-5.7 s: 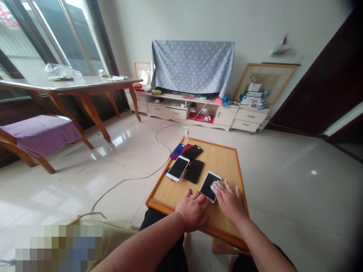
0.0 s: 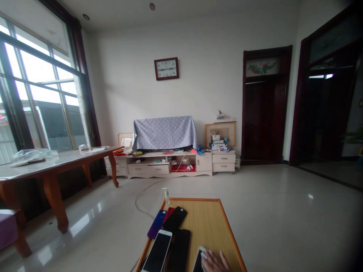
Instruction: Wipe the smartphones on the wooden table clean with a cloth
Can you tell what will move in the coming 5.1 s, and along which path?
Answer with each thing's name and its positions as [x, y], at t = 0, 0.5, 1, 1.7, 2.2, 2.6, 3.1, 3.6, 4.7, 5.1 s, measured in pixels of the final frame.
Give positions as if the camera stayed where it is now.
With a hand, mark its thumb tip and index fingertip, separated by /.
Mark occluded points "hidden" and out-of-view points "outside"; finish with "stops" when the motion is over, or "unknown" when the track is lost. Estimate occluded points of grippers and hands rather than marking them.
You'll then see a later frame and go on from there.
small white cloth: hidden [212, 258] [212, 264] outside [200, 261] [198, 258] [201, 255] [201, 254] outside outside

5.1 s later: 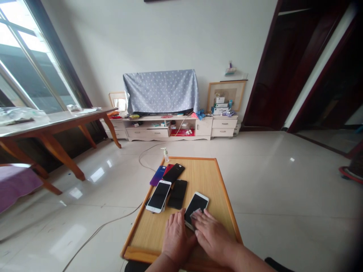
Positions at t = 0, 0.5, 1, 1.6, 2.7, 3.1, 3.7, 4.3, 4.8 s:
white smartphone with black-patterned back: [196, 210] [196, 209] [195, 209] [197, 207] [198, 207] [200, 206] [197, 200] [203, 206] [198, 210]
small white cloth: [196, 215] [199, 205] [198, 199] [190, 205] [202, 202] [208, 197] [193, 211] [212, 189] [205, 203]
left hand: [192, 231]/[186, 211] [193, 228]/[186, 210] [192, 227]/[186, 208] [193, 227]/[187, 207] [194, 226]/[189, 210] [196, 224]/[193, 212] [191, 218]/[192, 215] [195, 215]/[194, 216] [192, 215]/[190, 214]
right hand: [198, 229]/[191, 216] [199, 217]/[195, 205] [197, 211]/[193, 201] [194, 211]/[188, 201] [203, 215]/[197, 202] [212, 201]/[204, 197] [199, 211]/[194, 212] [215, 192]/[210, 191] [209, 206]/[204, 206]

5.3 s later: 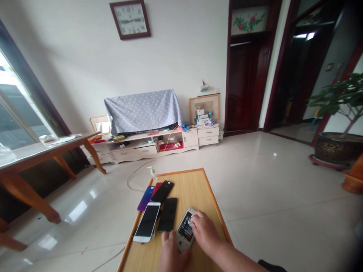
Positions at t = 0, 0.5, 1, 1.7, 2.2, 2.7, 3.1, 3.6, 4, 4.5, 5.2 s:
white smartphone with black-patterned back: [187, 230] [186, 234] [183, 235] [180, 237] stops
small white cloth: [192, 221] hidden hidden hidden [182, 222] [188, 224] [185, 235] [191, 235] hidden hidden [182, 231]
left hand: [185, 250]/[177, 234] [180, 257]/[174, 235] [172, 259]/[168, 236] [171, 260]/[164, 235] [172, 262]/[165, 234] [172, 262]/[166, 235] [171, 264]/[165, 237] [170, 270]/[166, 239] [170, 262]/[168, 242] [171, 268]/[168, 239] [171, 261]/[166, 239]
right hand: [195, 223]/[192, 226] [189, 237]/[183, 227] [175, 254]/[175, 234] [176, 243]/[176, 226] [178, 227]/[178, 216] [183, 240]/[184, 226] [182, 254]/[179, 240] [187, 255]/[185, 241] [173, 246]/[173, 231] [170, 240]/[171, 226] [176, 254]/[178, 235]

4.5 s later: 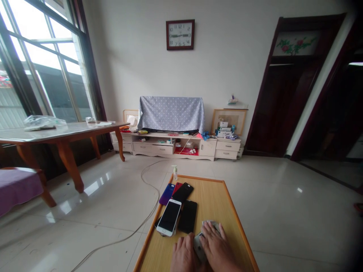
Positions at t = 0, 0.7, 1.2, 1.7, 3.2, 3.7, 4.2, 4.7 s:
small white cloth: hidden [213, 234] [205, 242] [203, 233] [221, 234] [211, 243] [202, 240] [220, 232]
left hand: [201, 266]/[195, 237] [201, 259]/[195, 236] [199, 257]/[196, 237] [202, 255]/[197, 236] [203, 261]/[196, 236] [201, 259]/[195, 237] [196, 255]/[195, 236] [203, 261]/[195, 236]
right hand: [200, 239]/[199, 226] [208, 254]/[207, 236] [204, 256]/[200, 239] [203, 240]/[199, 230] [215, 245]/[215, 231] [207, 260]/[204, 245] [200, 256]/[194, 241] [215, 245]/[215, 231]

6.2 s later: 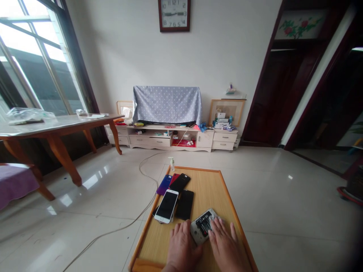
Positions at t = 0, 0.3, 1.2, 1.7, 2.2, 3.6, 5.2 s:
small white cloth: [214, 221] [201, 229] [197, 219] [210, 229] [212, 216] [209, 231] hidden
left hand: [198, 244]/[192, 225] [191, 241]/[191, 226] [196, 241]/[193, 226] [198, 245]/[192, 226] stops
right hand: [209, 234]/[209, 222] [195, 245]/[193, 231] [196, 229]/[193, 218] [207, 245]/[206, 230] [208, 227]/[207, 216] [204, 242]/[203, 231] unknown

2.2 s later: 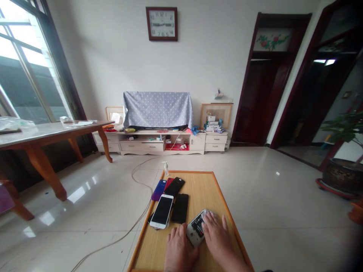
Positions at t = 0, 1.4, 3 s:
small white cloth: [206, 216] [204, 231] hidden
right hand: [203, 227]/[202, 217] [200, 242]/[199, 232] unknown

